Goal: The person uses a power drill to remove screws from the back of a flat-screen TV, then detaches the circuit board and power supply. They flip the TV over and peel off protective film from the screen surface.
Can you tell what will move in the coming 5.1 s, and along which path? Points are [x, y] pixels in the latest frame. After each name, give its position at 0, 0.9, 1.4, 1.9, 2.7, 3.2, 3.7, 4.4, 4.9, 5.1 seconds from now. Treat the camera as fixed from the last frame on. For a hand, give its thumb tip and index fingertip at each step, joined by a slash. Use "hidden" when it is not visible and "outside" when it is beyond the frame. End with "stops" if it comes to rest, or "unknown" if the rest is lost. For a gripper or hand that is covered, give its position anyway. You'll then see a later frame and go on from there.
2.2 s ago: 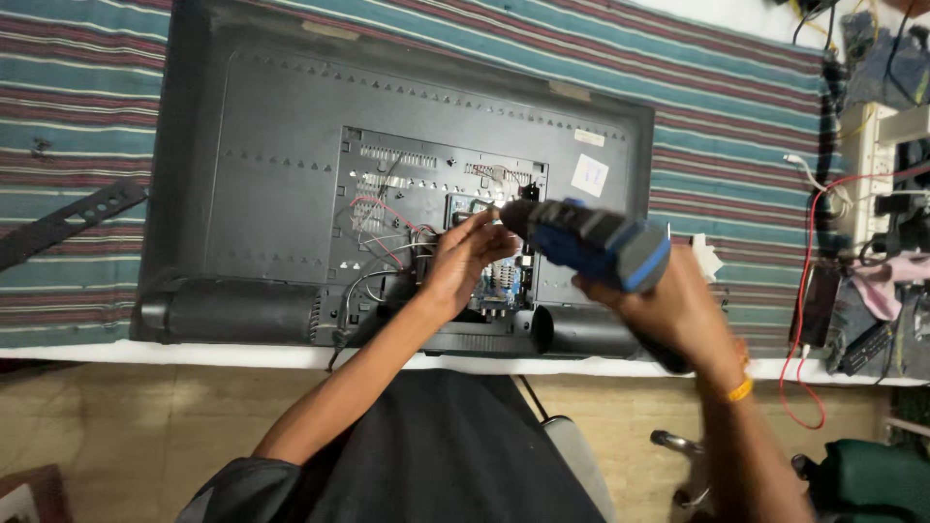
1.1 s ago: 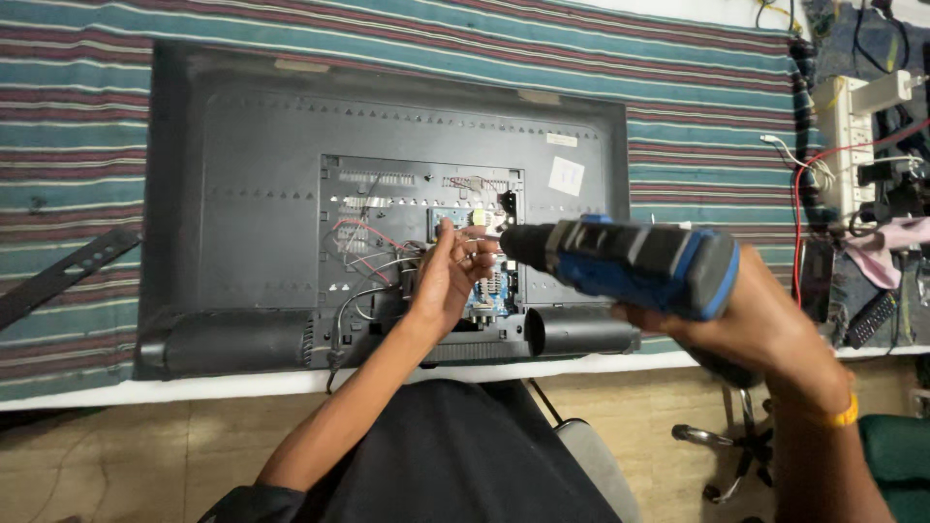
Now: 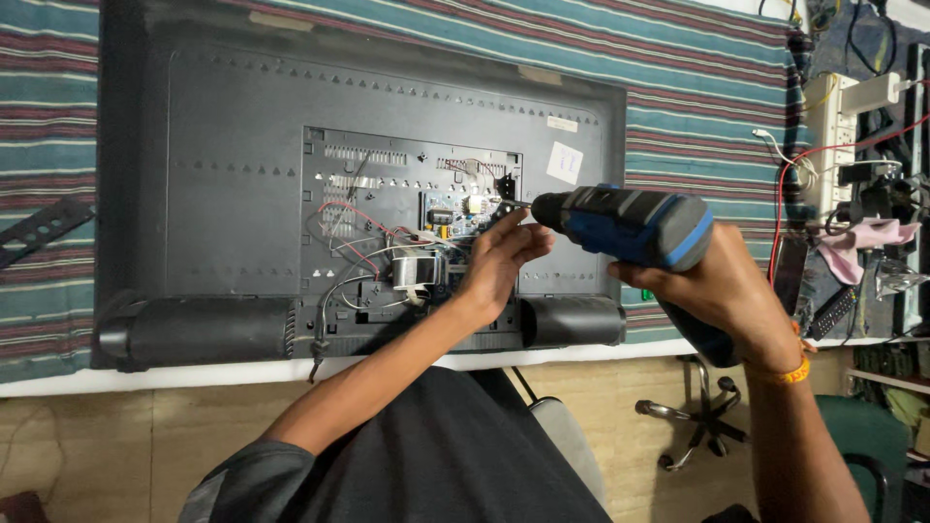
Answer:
blue and black cordless drill: [636, 230] [666, 207] [732, 345] [688, 285] [687, 270] [681, 285] stops
blue circuit board: [459, 240] [459, 240] [459, 240] [459, 240] [459, 240] [459, 240] [459, 240] [459, 240] [479, 262] [480, 263]
narrow black plastic port bracket: [510, 221] [510, 221] [510, 221] [510, 221] [510, 221] [510, 221] [517, 228] [591, 216] [569, 200] [569, 200]
left hand: [524, 229]/[532, 210] [500, 239]/[516, 237] [511, 264]/[525, 270] [421, 259]/[447, 253] outside [43, 44]/[46, 43] [287, 284]/[281, 269] [423, 345]/[413, 324] [448, 306]/[433, 284] [457, 305]/[450, 298]
right hand: [616, 276]/[634, 231] [664, 275]/[671, 233] [737, 408]/[762, 362] [710, 317]/[719, 281] [675, 287]/[695, 266] [512, 258]/[531, 235] [521, 241]/[528, 234] [600, 234]/[617, 216] [515, 276]/[530, 254] [515, 276]/[530, 254]

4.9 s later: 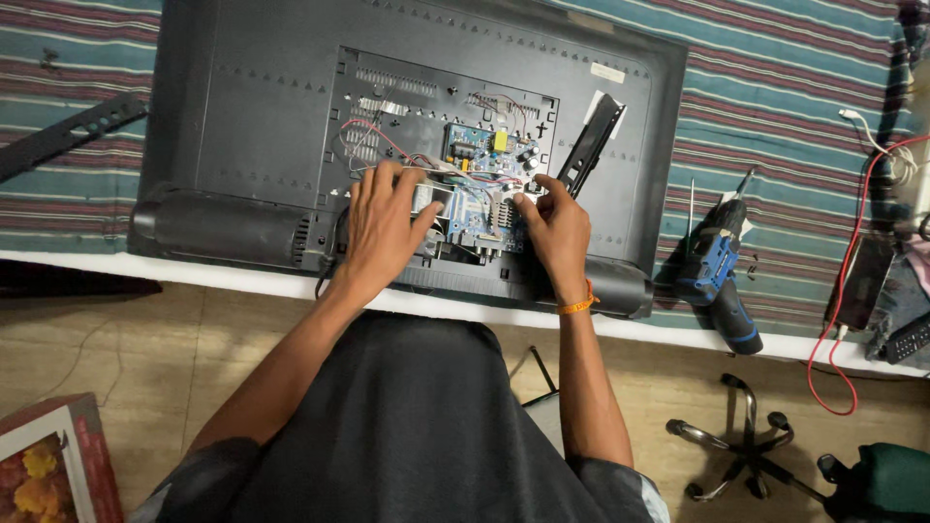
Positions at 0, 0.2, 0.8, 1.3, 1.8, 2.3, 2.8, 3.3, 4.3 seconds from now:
left hand: [437, 206]/[423, 179] [449, 212]/[442, 204] [460, 214]/[452, 208] [470, 212]/[462, 205] [464, 211]/[460, 207] [456, 201]/[432, 185] [445, 200]/[424, 189] [433, 192]/[420, 188] [520, 263]/[509, 221]

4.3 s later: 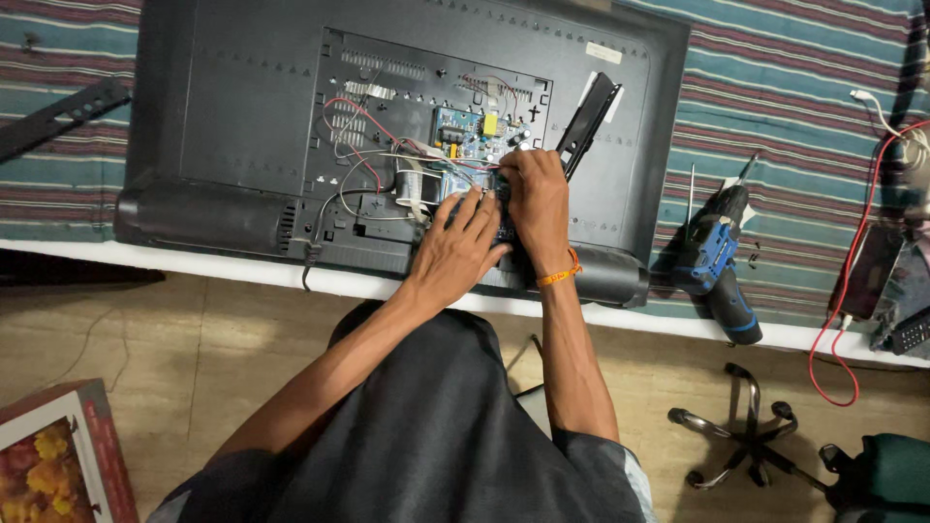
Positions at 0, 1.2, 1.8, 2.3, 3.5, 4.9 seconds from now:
left hand: [505, 249]/[493, 206] [501, 240]/[493, 204] [500, 243]/[490, 201] [494, 249]/[488, 203] [465, 256]/[464, 231] [426, 151]/[413, 143]
right hand: [505, 174]/[506, 165] [513, 118]/[515, 115] [515, 114]/[517, 113] [550, 80]/[552, 73] [484, 222]/[486, 213] [517, 190]/[532, 174]

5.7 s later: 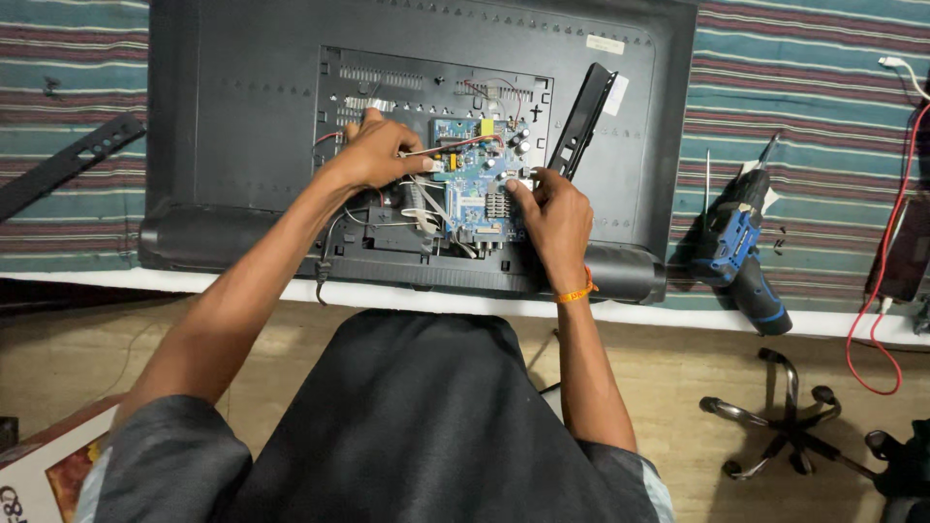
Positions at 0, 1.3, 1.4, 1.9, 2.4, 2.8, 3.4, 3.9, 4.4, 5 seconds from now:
blue circuit board: [481, 179] [498, 139] [492, 126] [471, 84] [496, 60] [478, 50] [547, 42] [502, 48] [469, 114] [469, 101]
red and white connector wires: [381, 141] [370, 179] [366, 179] [369, 161] [359, 176] [378, 107] [272, 203] [428, 265] [320, 122] [320, 122]
left hand: [430, 172]/[419, 165] [354, 134]/[347, 127] [342, 167]/[328, 171] [375, 208]/[372, 209] [363, 224]/[341, 210] [359, 146]/[347, 126] [190, 143]/[206, 156] [471, 331]/[472, 305] [396, 233]/[337, 220] [416, 162]/[386, 139]
right hand: [513, 186]/[535, 178] [538, 127]/[560, 102] [526, 105]/[548, 84] [509, 65]/[529, 41] [552, 30]/outside outside [602, 7]/outside outside [483, 16]/outside [514, 54]/[530, 35]

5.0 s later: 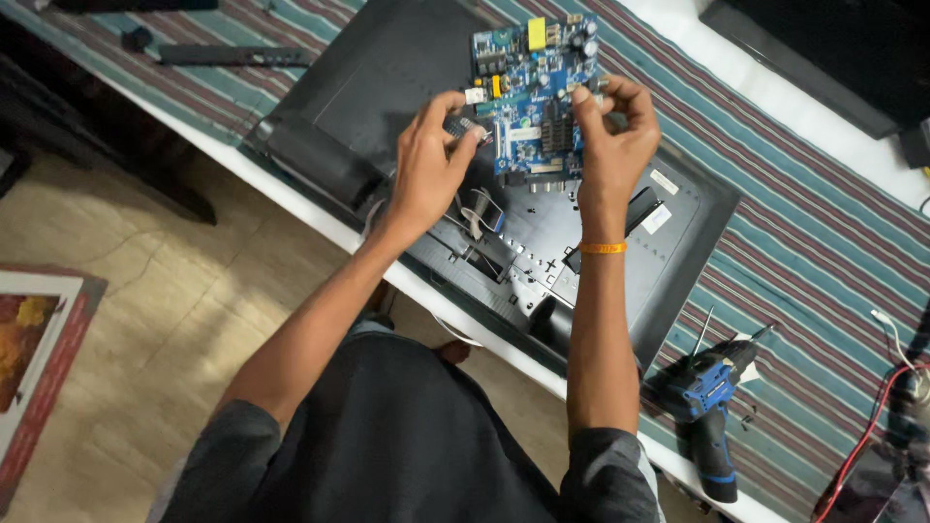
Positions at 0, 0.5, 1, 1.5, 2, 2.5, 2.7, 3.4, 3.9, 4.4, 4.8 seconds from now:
blue circuit board: [535, 102] [494, 100] [462, 97] outside outside outside outside stops
black TV speaker bar: [453, 267] [453, 267] [453, 267] [453, 267] [453, 267] [453, 267] [453, 267] [453, 267] [453, 267] [407, 260] [410, 266]
black power cord: [448, 123] [448, 123] [448, 123] [291, 61] outside outside outside hidden hidden hidden hidden
left hand: [475, 131]/[464, 104] [436, 97]/[432, 91] [390, 67]/[389, 63] [304, 107]/[326, 117] [63, 68]/[88, 81] outside outside [306, 69]/[311, 58] [353, 129]/[355, 116] [283, 176]/[315, 113] [272, 182]/[302, 122]
right hand: [579, 92]/[595, 88] [520, 97]/[540, 98] [479, 98]/[497, 100] outside outside outside outside [441, 204]/[449, 194] [438, 186]/[467, 172] [501, 331]/[540, 263] [524, 330]/[548, 275]

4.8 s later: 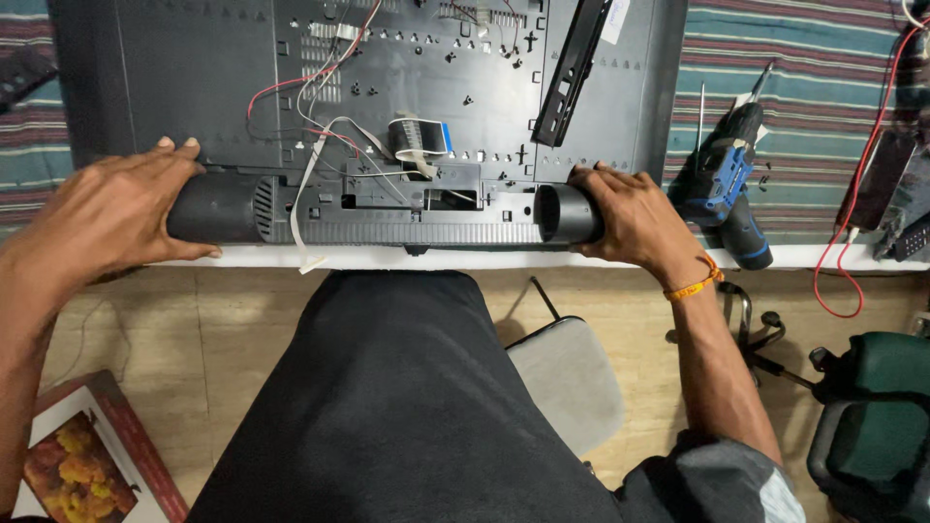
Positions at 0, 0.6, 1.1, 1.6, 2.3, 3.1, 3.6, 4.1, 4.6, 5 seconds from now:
black TV speaker bar: [400, 215] [408, 279] [394, 308] outside outside hidden hidden hidden hidden hidden
red and white connector wires: [320, 76] [324, 133] [242, 264] hidden hidden hidden hidden hidden hidden hidden
left hand: [213, 260]/[181, 166] [236, 330]/[224, 252] [174, 424]/[82, 408] [16, 445]/outside outside outside [62, 210]/[24, 194] [347, 251]/[340, 234] [384, 235]/[382, 220] [384, 232]/[384, 221]
right hand: [579, 252]/[579, 182] [586, 290]/[587, 237] [630, 198]/[614, 174] [479, 94]/[507, 15] [383, 272]/[382, 252] [362, 292]/[367, 271] [549, 250]/[556, 238] [417, 232]/[422, 214] [401, 239]/[400, 226] [402, 232]/[395, 222]

